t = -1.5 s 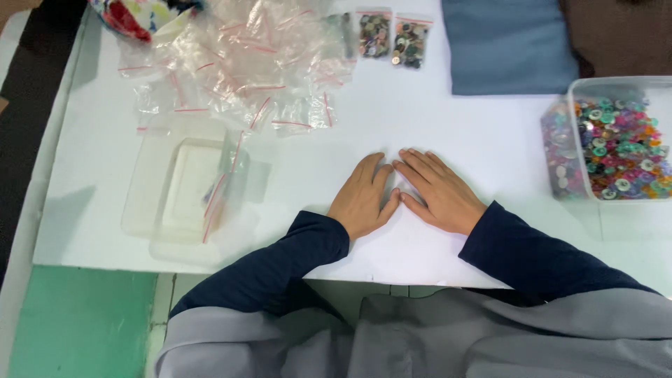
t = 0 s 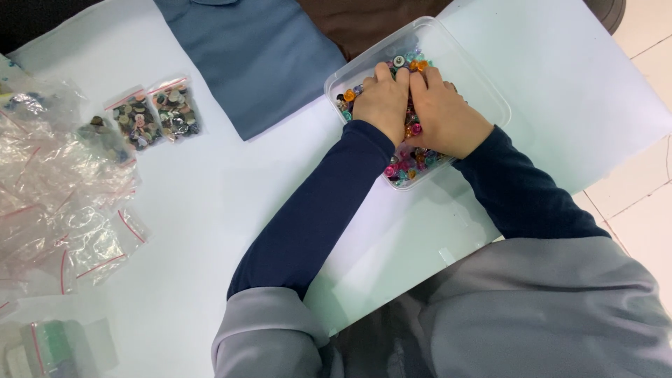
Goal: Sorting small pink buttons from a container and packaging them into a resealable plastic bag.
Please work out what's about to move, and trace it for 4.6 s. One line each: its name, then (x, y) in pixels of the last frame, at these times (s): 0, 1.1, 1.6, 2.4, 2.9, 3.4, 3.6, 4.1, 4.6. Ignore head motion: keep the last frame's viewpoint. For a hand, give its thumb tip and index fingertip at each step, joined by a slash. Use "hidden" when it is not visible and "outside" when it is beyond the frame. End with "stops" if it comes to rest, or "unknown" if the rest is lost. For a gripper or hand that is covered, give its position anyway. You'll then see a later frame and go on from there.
small pink button: hidden hidden hidden hidden hidden hidden (373, 118) (267, 185) (266, 183)
small pink button: hidden hidden hidden hidden hidden (421, 92) (402, 101) (280, 193) (281, 173)
left hand: (398, 125)/(399, 81) (378, 99)/(392, 90) (395, 159)/(399, 90) (381, 94)/(375, 98) (376, 120)/(380, 115) (390, 109)/(407, 97) (376, 123)/(376, 117) (268, 193)/(262, 185) (267, 187)/(261, 182)
right hand: (400, 148)/(409, 95) (404, 110)/(413, 97) (425, 151)/(405, 83) (424, 92)/(414, 81) (411, 126)/(407, 110) (426, 96)/(413, 95) (397, 109)/(391, 98) (282, 197)/(283, 189) (280, 178)/(282, 169)

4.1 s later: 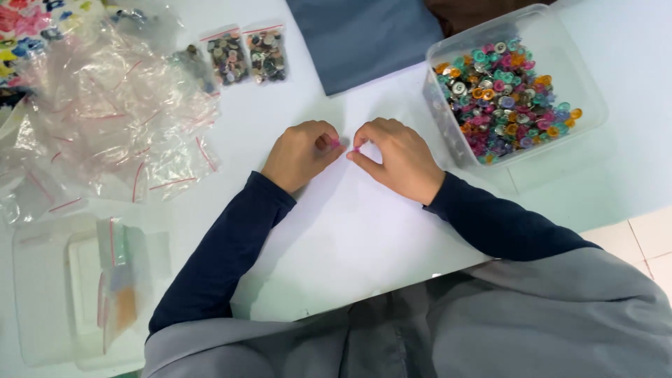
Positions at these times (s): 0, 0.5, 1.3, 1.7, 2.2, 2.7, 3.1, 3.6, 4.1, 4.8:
small pink button: (355, 149) (355, 133) (357, 128) (356, 128) (365, 124) stops
left hand: (337, 150)/(333, 141) (336, 144)/(333, 137) (340, 142)/(336, 132) (338, 143)/(335, 133) (337, 139)/(334, 131) (338, 141)/(335, 132) (343, 134)/(336, 119) (463, 117)/(464, 104) (451, 96)/(448, 105) (460, 88)/(469, 80)
right hand: (355, 154)/(359, 146) (352, 138)/(356, 128) (357, 134)/(366, 123) (355, 135)/(359, 118) (367, 128)/(363, 120) (368, 127)/(363, 119) (371, 133)/(365, 117) (488, 111)/(480, 94) (467, 116)/(467, 94) (499, 84)/(488, 62)

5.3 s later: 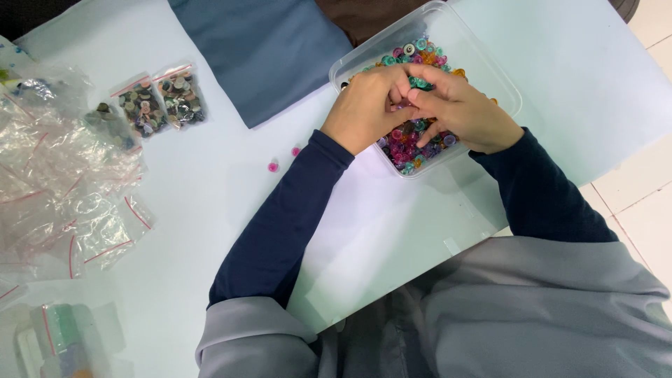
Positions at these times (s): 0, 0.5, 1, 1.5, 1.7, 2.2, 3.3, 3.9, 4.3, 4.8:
small pink button: hidden (366, 95) (199, 180) (227, 190) (230, 192) (226, 196) (229, 190) stops
small pink button: hidden hidden (262, 163) (253, 177) stops
left hand: (416, 111)/(400, 106) (370, 104)/(359, 98) (202, 189)/(195, 180) (231, 200)/(228, 190) (231, 201)/(230, 189) (229, 203)/(225, 189) (235, 202)/(228, 189) (232, 200)/(227, 189) (235, 202)/(221, 186) (355, 164)/(348, 138)
right hand: (406, 91)/(388, 72) (395, 88)/(395, 108) (266, 178)/(247, 158) (244, 185)/(244, 181) (247, 186)/(244, 179) (262, 183)/(260, 166) (287, 165)/(282, 149) (300, 155)/(296, 148) (294, 159)/(286, 140) (362, 139)/(348, 116)

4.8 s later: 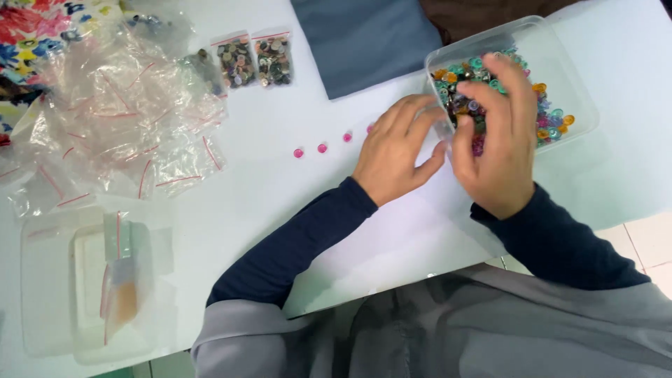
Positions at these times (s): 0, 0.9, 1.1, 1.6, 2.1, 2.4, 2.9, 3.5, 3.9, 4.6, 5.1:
small pink button: hidden hidden hidden hidden hidden hidden hidden (492, 103) (491, 102) (477, 88) (383, 112)
left hand: (442, 141)/(444, 115) (470, 108)/(451, 112) (471, 100)/(456, 104) (458, 106)/(467, 100) (459, 105)/(474, 94) (464, 111)/(471, 106) (470, 97)/(470, 103) (466, 98)/(467, 109) (481, 104)/(476, 96) (410, 128)/(422, 118) (361, 158)/(358, 155)
right hand: (474, 111)/(465, 87) (477, 118)/(481, 91) (489, 104)/(479, 83) (511, 91)/(489, 72) (515, 103)/(499, 74) (484, 122)/(489, 93) (493, 110)/(492, 95) (499, 107)/(489, 110) (493, 102)/(484, 108) (481, 84)/(469, 83) (385, 113)/(381, 108)

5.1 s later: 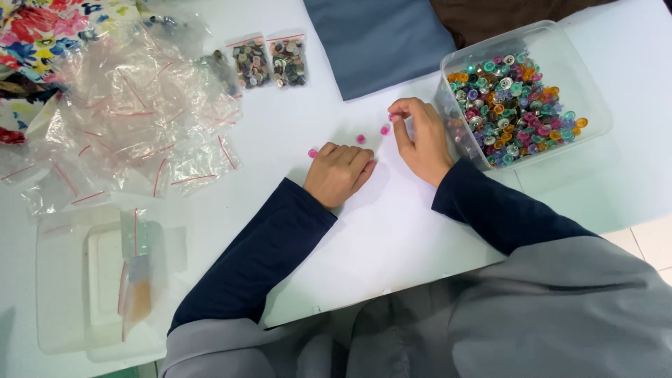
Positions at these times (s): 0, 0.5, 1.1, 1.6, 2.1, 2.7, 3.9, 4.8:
small pink button: (394, 117) (397, 131) stops
left hand: (371, 161)/(368, 159) (365, 154)/(362, 145) (362, 152)/(363, 142) (361, 153)/(365, 141) (360, 151)/(365, 138) (360, 152)/(366, 138) (492, 134)/(490, 114) (475, 136)/(476, 122)
right hand: (396, 118)/(392, 112) (396, 131)/(393, 127) (401, 135)/(391, 118) (397, 139)/(388, 123) (395, 140)/(383, 119) (393, 138)/(381, 122) (513, 110)/(505, 82) (487, 124)/(493, 110)

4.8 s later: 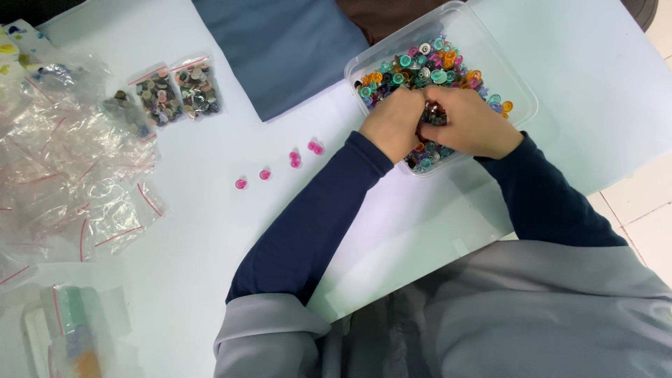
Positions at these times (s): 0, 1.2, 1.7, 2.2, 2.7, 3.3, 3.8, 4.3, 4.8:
small pink button: hidden hidden hidden hidden (423, 91) (316, 158) (245, 203) stops
small pink button: hidden hidden hidden hidden hidden (394, 105) (267, 192) (271, 188) hidden
left hand: (413, 133)/(411, 119) (426, 100)/(435, 89) (421, 97)/(437, 82) (426, 83)/(429, 88) (438, 91)/(426, 90) (319, 191)/(323, 186) (252, 202)/(247, 194) (257, 199)/(241, 180) (249, 206)/(248, 177)
right hand: (414, 125)/(419, 108) (442, 102)/(424, 85) (435, 104)/(417, 76) (416, 137)/(428, 122) (424, 123)/(433, 130) (393, 113)/(391, 96) (265, 191)/(264, 188) (272, 191)/(267, 183) (275, 192)/(254, 186)

